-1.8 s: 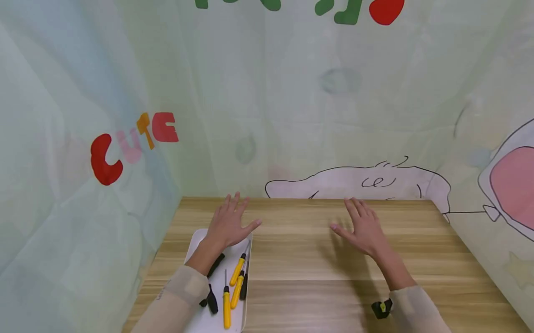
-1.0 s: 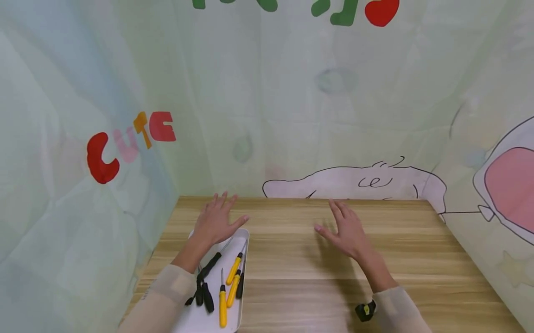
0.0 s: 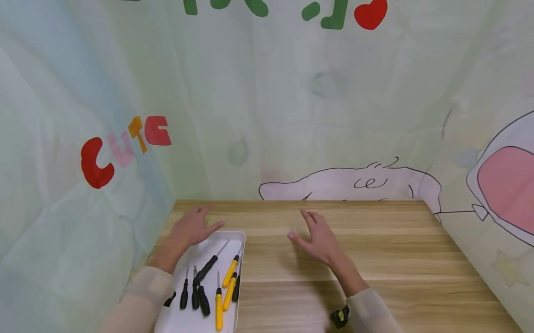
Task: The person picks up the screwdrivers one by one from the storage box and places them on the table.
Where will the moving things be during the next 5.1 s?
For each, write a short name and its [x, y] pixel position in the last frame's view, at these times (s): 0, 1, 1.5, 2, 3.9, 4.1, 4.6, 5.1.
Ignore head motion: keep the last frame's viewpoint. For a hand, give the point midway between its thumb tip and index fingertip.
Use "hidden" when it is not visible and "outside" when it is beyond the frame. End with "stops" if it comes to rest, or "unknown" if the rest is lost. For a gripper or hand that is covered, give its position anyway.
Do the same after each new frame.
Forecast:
white plastic storage tray: [206, 282] [206, 282] [207, 281] [206, 281] [244, 264] [256, 259] [275, 254] [286, 251]
large dark-handled screwdriver: [212, 261] [212, 261] [212, 261] [212, 261] [244, 246] [253, 242] [271, 239] [281, 236]
large dark-handled screwdriver: [201, 291] [201, 291] [201, 291] [201, 291] [240, 275] [252, 270] [272, 264] [282, 260]
left hand: [209, 211] [178, 238] [176, 244] [176, 245] unknown
right hand: [285, 220] [256, 247] [241, 261] [232, 269] [264, 254] [274, 250] [291, 244] [301, 240]

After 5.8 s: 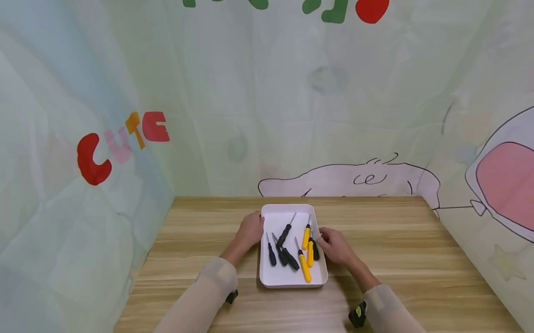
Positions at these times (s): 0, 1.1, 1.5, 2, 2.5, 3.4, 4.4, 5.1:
right hand: [306, 235] [294, 221] [283, 220] [277, 226] [275, 229] [275, 229] [275, 227] [281, 221]

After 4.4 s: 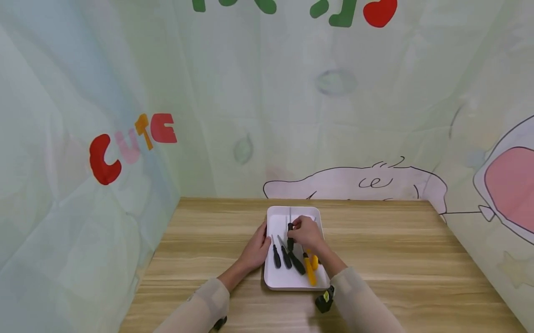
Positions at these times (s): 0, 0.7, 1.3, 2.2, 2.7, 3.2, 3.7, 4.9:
large dark-handled screwdriver: [290, 231] [297, 226] [306, 225] [320, 226] [323, 227] [326, 230] [329, 232] [330, 242]
right hand: [280, 228] [286, 223] [295, 222] [308, 222] [312, 224] [315, 226] [319, 230] [320, 240]

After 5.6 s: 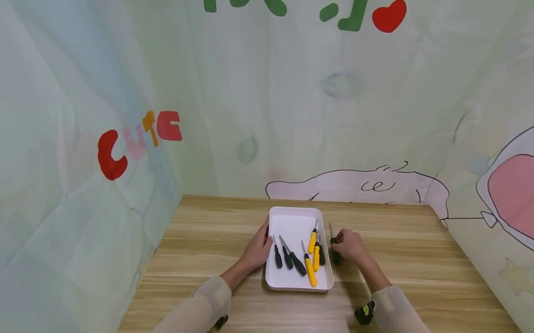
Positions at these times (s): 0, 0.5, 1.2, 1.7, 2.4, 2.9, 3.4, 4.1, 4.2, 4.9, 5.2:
large dark-handled screwdriver: [295, 258] [295, 258] [295, 258] [295, 258] [295, 258] [295, 258] [295, 258] [294, 257] [294, 258] [297, 251] [296, 247]
right hand: [323, 242] [325, 236] [316, 227] [310, 229] [296, 238] [286, 246] [282, 252] [280, 254] [280, 255] [283, 248] [283, 243]

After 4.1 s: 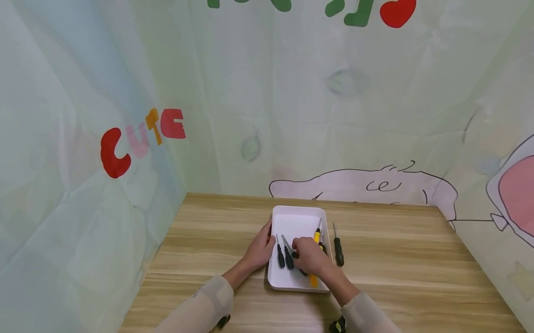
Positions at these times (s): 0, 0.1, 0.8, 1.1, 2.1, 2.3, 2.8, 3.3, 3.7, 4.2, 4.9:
large dark-handled screwdriver: [297, 257] [297, 257] [300, 251] [299, 246] [312, 240] [314, 239] [319, 239] [323, 238] [327, 239] [332, 238] [336, 240]
right hand: [282, 254] [282, 254] [285, 248] [286, 243] [298, 237] [301, 235] [306, 234] [311, 233] [314, 233] [318, 232] [323, 233]

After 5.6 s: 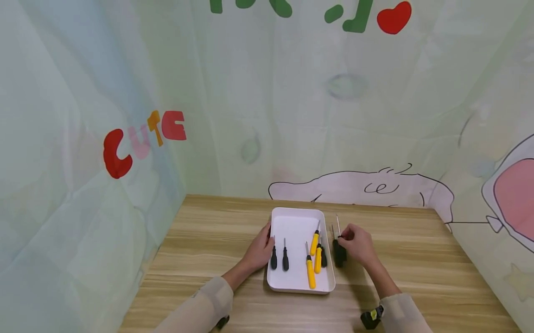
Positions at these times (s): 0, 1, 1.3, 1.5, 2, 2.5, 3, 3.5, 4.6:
right hand: [330, 237] [333, 243] [332, 243] [332, 243] [333, 243] [333, 241] [327, 231] [316, 227] [291, 233]

